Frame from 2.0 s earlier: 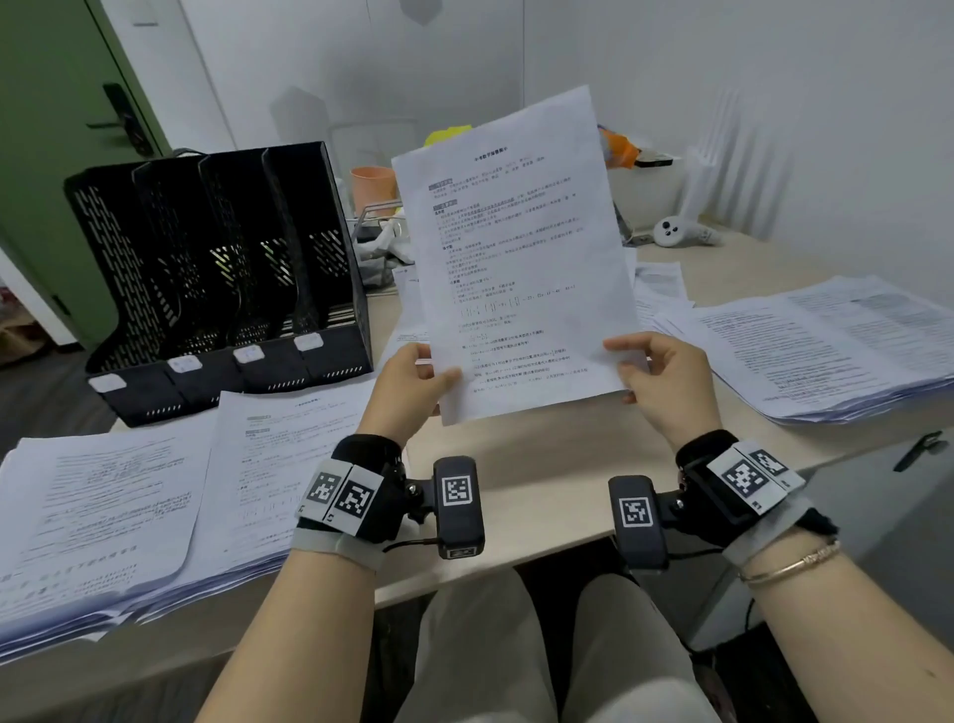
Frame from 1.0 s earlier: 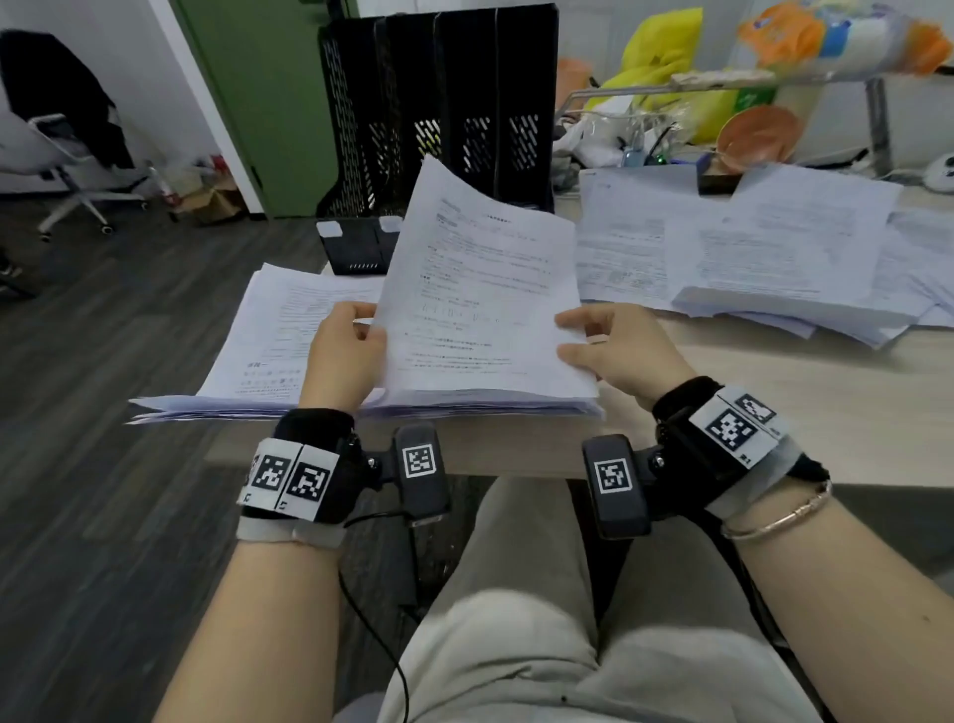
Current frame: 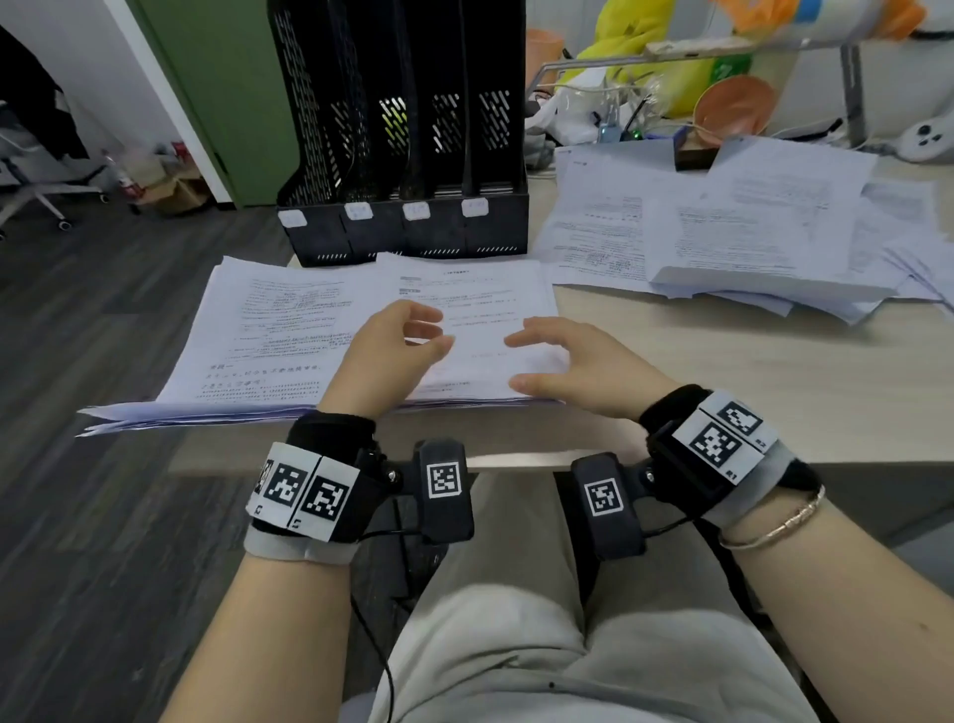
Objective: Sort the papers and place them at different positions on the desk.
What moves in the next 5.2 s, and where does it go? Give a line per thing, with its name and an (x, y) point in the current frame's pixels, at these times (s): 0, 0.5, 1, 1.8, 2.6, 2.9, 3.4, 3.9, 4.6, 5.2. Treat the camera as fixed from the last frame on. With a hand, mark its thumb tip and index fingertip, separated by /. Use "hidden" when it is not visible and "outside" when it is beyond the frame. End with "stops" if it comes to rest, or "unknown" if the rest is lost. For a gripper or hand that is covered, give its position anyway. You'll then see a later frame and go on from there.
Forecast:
printed sheet with dense paragraphs: (753, 241) (753, 241) (752, 256) (768, 255) (835, 167) (820, 170) outside outside outside outside
left hand: (451, 327)/(443, 309) (638, 236)/(626, 228) (688, 260)/(679, 282) (674, 301)/(689, 269) (697, 269)/(720, 241) (689, 265)/(712, 245) (873, 268)/(893, 236) outside outside outside
right hand: (512, 379)/(504, 336) (678, 310)/(676, 277) (755, 330)/(769, 284) (842, 351)/(842, 328) outside outside outside outside outside outside

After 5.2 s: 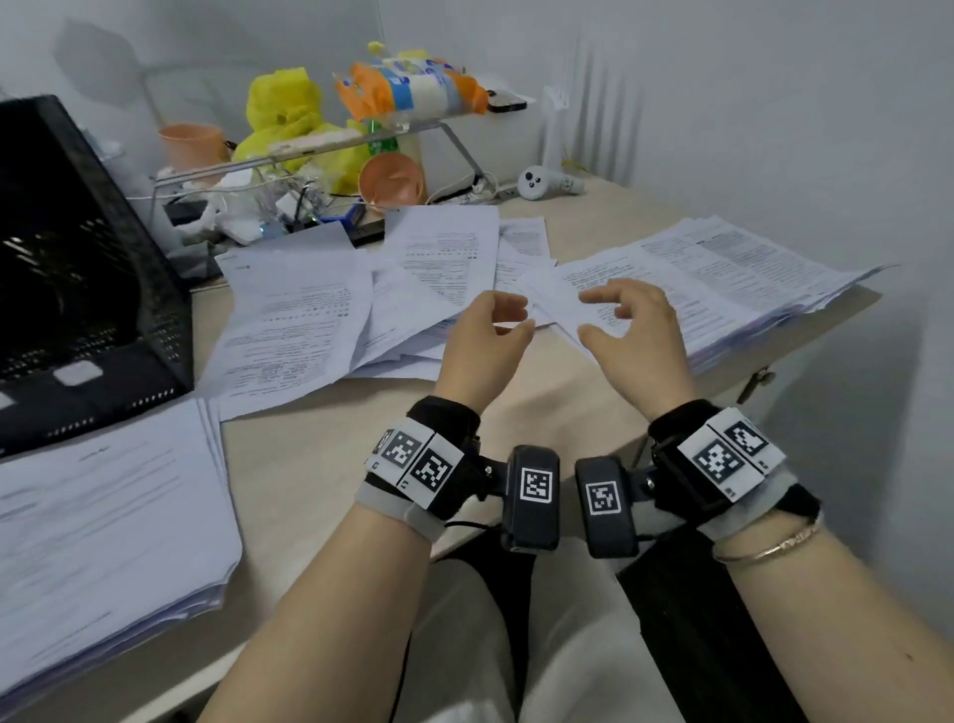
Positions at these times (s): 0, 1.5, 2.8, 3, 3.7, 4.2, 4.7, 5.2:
printed sheet with table and large heading: (291, 325) (316, 324) (438, 263) (465, 234) (310, 245) outside outside outside
left hand: (531, 313)/(526, 299) (341, 386)/(331, 376) (347, 212)/(348, 177) (334, 260)/(300, 219) (120, 319)/(131, 361) outside outside outside
right hand: (581, 328)/(577, 295) (370, 370)/(376, 347) (455, 290)/(444, 284) (500, 237)/(502, 220) (399, 314)/(410, 231) outside/(4, 398) outside outside

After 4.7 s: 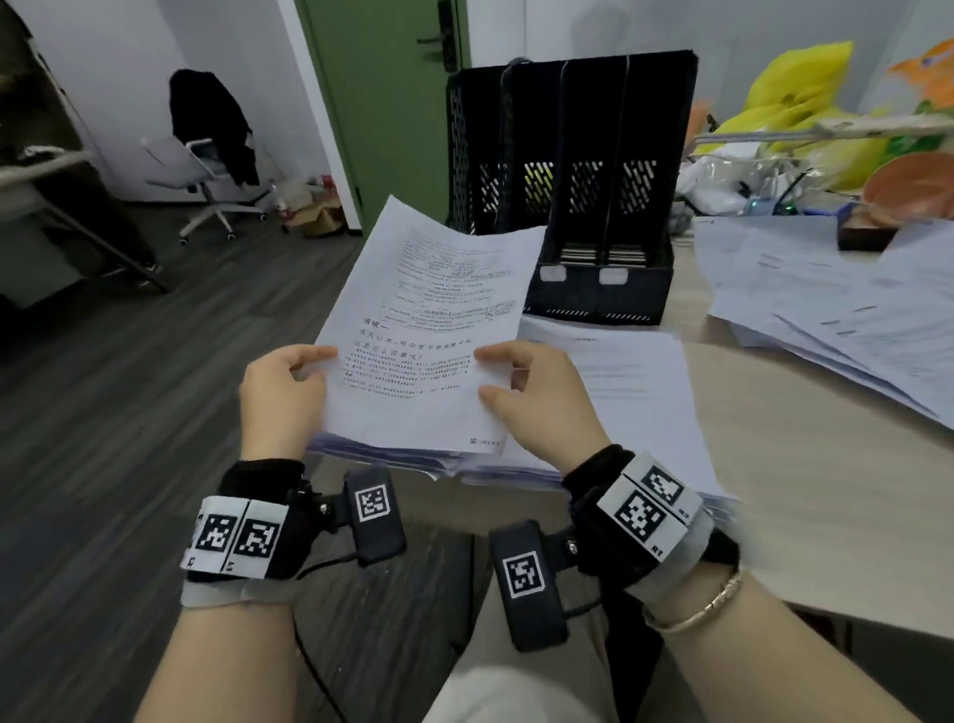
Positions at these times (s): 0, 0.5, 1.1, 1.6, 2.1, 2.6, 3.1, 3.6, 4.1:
printed sheet with table and large heading: (425, 331) (411, 391) (417, 392) (412, 374) stops
printed sheet with title and formulas: (887, 328) (887, 328) (887, 328) (887, 328) (887, 328) (887, 328) outside outside outside
left hand: (307, 379)/(337, 349) (303, 420)/(316, 403) (355, 387)/(343, 372) (447, 364)/(444, 359) (719, 298)/(721, 303) (930, 362)/(923, 373) outside/(950, 446) (937, 466)/(946, 470) (917, 459)/(937, 440)
right hand: (484, 382)/(475, 343) (446, 459)/(449, 431) (436, 466)/(441, 449) (480, 395)/(474, 404) (734, 352)/(713, 349) outside outside outside outside

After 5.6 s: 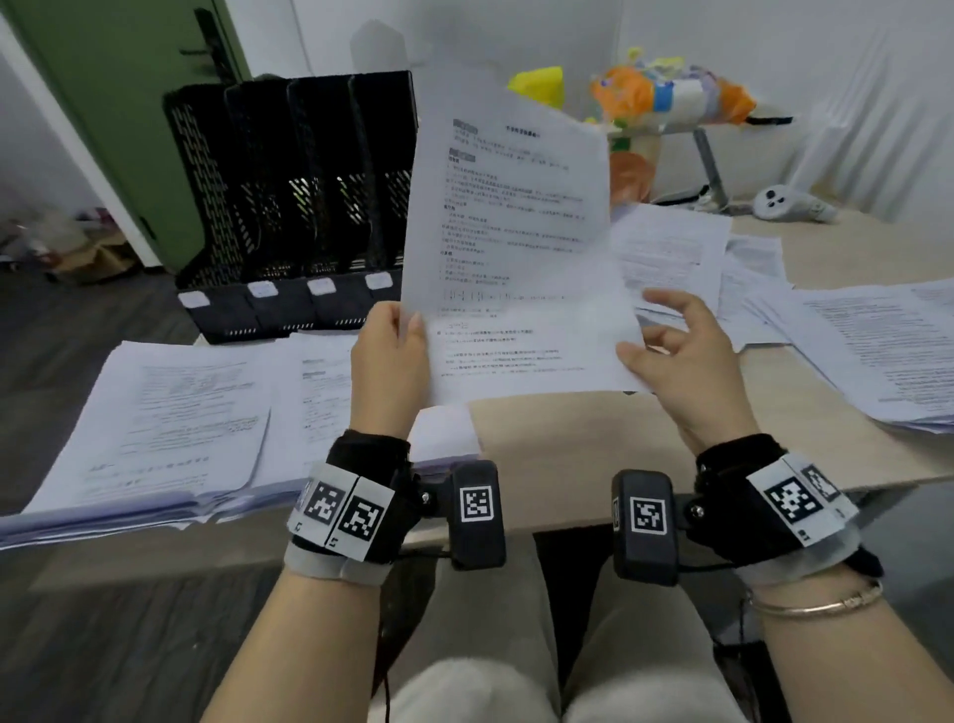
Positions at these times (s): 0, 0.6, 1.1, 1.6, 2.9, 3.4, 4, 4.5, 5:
printed sheet with title and formulas: (514, 246) (373, 360) (379, 399) stops
printed sheet with dense paragraphs: hidden hidden hidden hidden (668, 351) (570, 296) (524, 180) (642, 200) (842, 239)
left hand: (416, 309)/(421, 322) (260, 401)/(241, 373) (334, 430)/(330, 418) (362, 368)/(382, 354) (647, 328)/(640, 365) (476, 303)/(498, 304) (446, 270)/(428, 211) (544, 272)/(525, 224) (715, 315)/(738, 311)
right hand: (620, 341)/(639, 294) (444, 417)/(441, 393) (434, 457)/(443, 398) (477, 404)/(460, 373) (660, 427)/(648, 423) (674, 350)/(667, 338) (576, 349)/(576, 268) (710, 320)/(701, 303) outside

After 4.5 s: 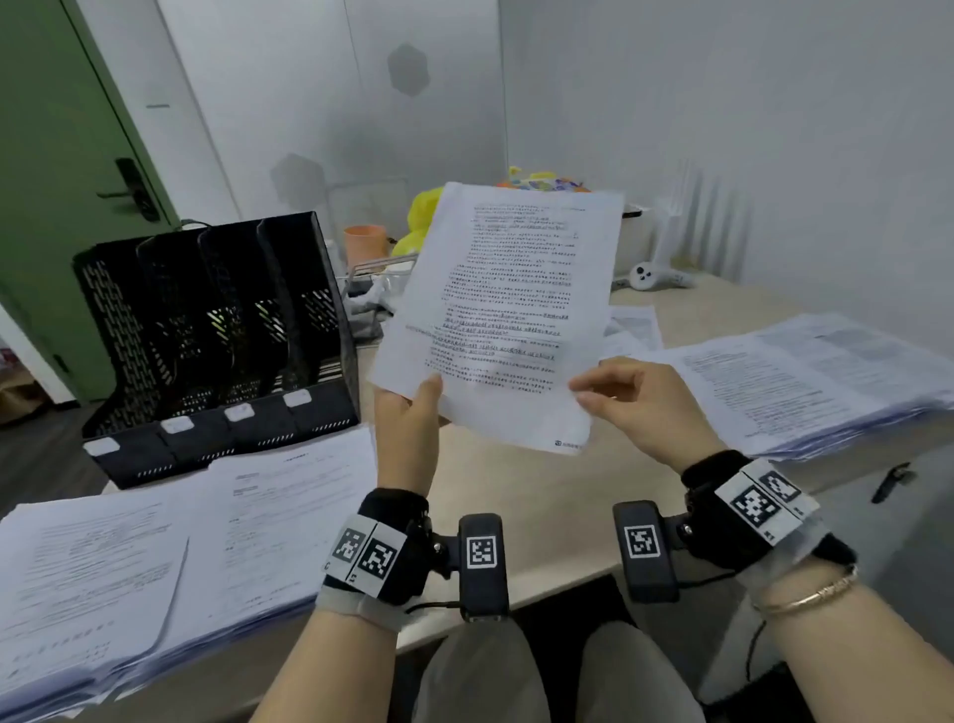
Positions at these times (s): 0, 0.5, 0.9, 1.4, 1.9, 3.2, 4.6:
printed sheet with dense paragraphs: (504, 310) (702, 307) (800, 277) (821, 361) (795, 368) (707, 394) (707, 394)
printed sheet with table and large heading: (540, 342) (540, 342) (540, 342) (540, 342) (540, 342) (540, 342) (523, 326)
left hand: (434, 379)/(411, 341) (589, 390)/(607, 384) (693, 376)/(699, 348) (738, 411)/(723, 392) (763, 449)/(740, 420) (490, 401)/(493, 399) (443, 292)/(453, 284)
right hand: (576, 400)/(566, 387) (788, 345)/(789, 309) (796, 356)/(791, 340) (853, 400)/(857, 374) (818, 436)/(831, 406) (508, 411)/(501, 400) (563, 289)/(580, 237)

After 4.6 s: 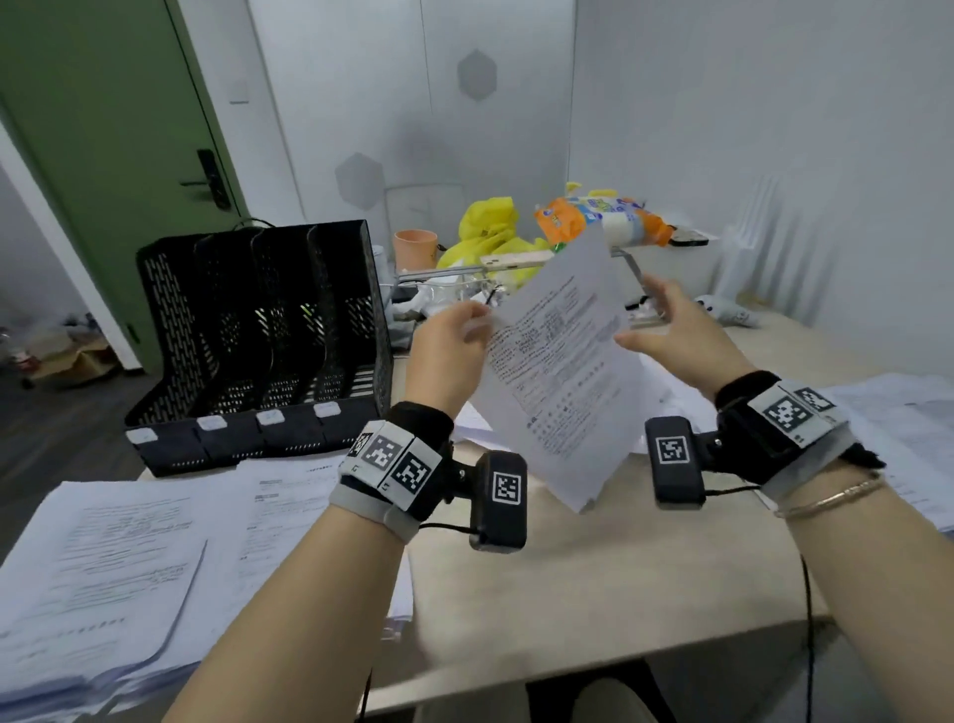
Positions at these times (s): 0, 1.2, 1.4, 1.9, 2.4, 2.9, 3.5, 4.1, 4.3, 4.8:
printed sheet with table and large heading: (563, 365) (480, 345) (396, 369) (165, 429) (104, 564) (108, 578) (114, 579) (100, 565) stops
left hand: (481, 326)/(493, 318) (383, 401)/(374, 381) (283, 422)/(279, 397) (27, 512)/outside outside (50, 633)/(36, 635) (108, 672)/(69, 621) (171, 511)/(169, 505) (278, 466)/(278, 465) (479, 438)/(476, 447)
right hand: (612, 334)/(637, 277) (544, 364)/(535, 359) (456, 399)/(462, 356) (225, 481)/(222, 457) (119, 595)/(146, 537) (94, 683)/(135, 582) (79, 718)/(119, 606) (177, 560)/(205, 508) (288, 504)/(308, 469) (510, 468)/(517, 444)

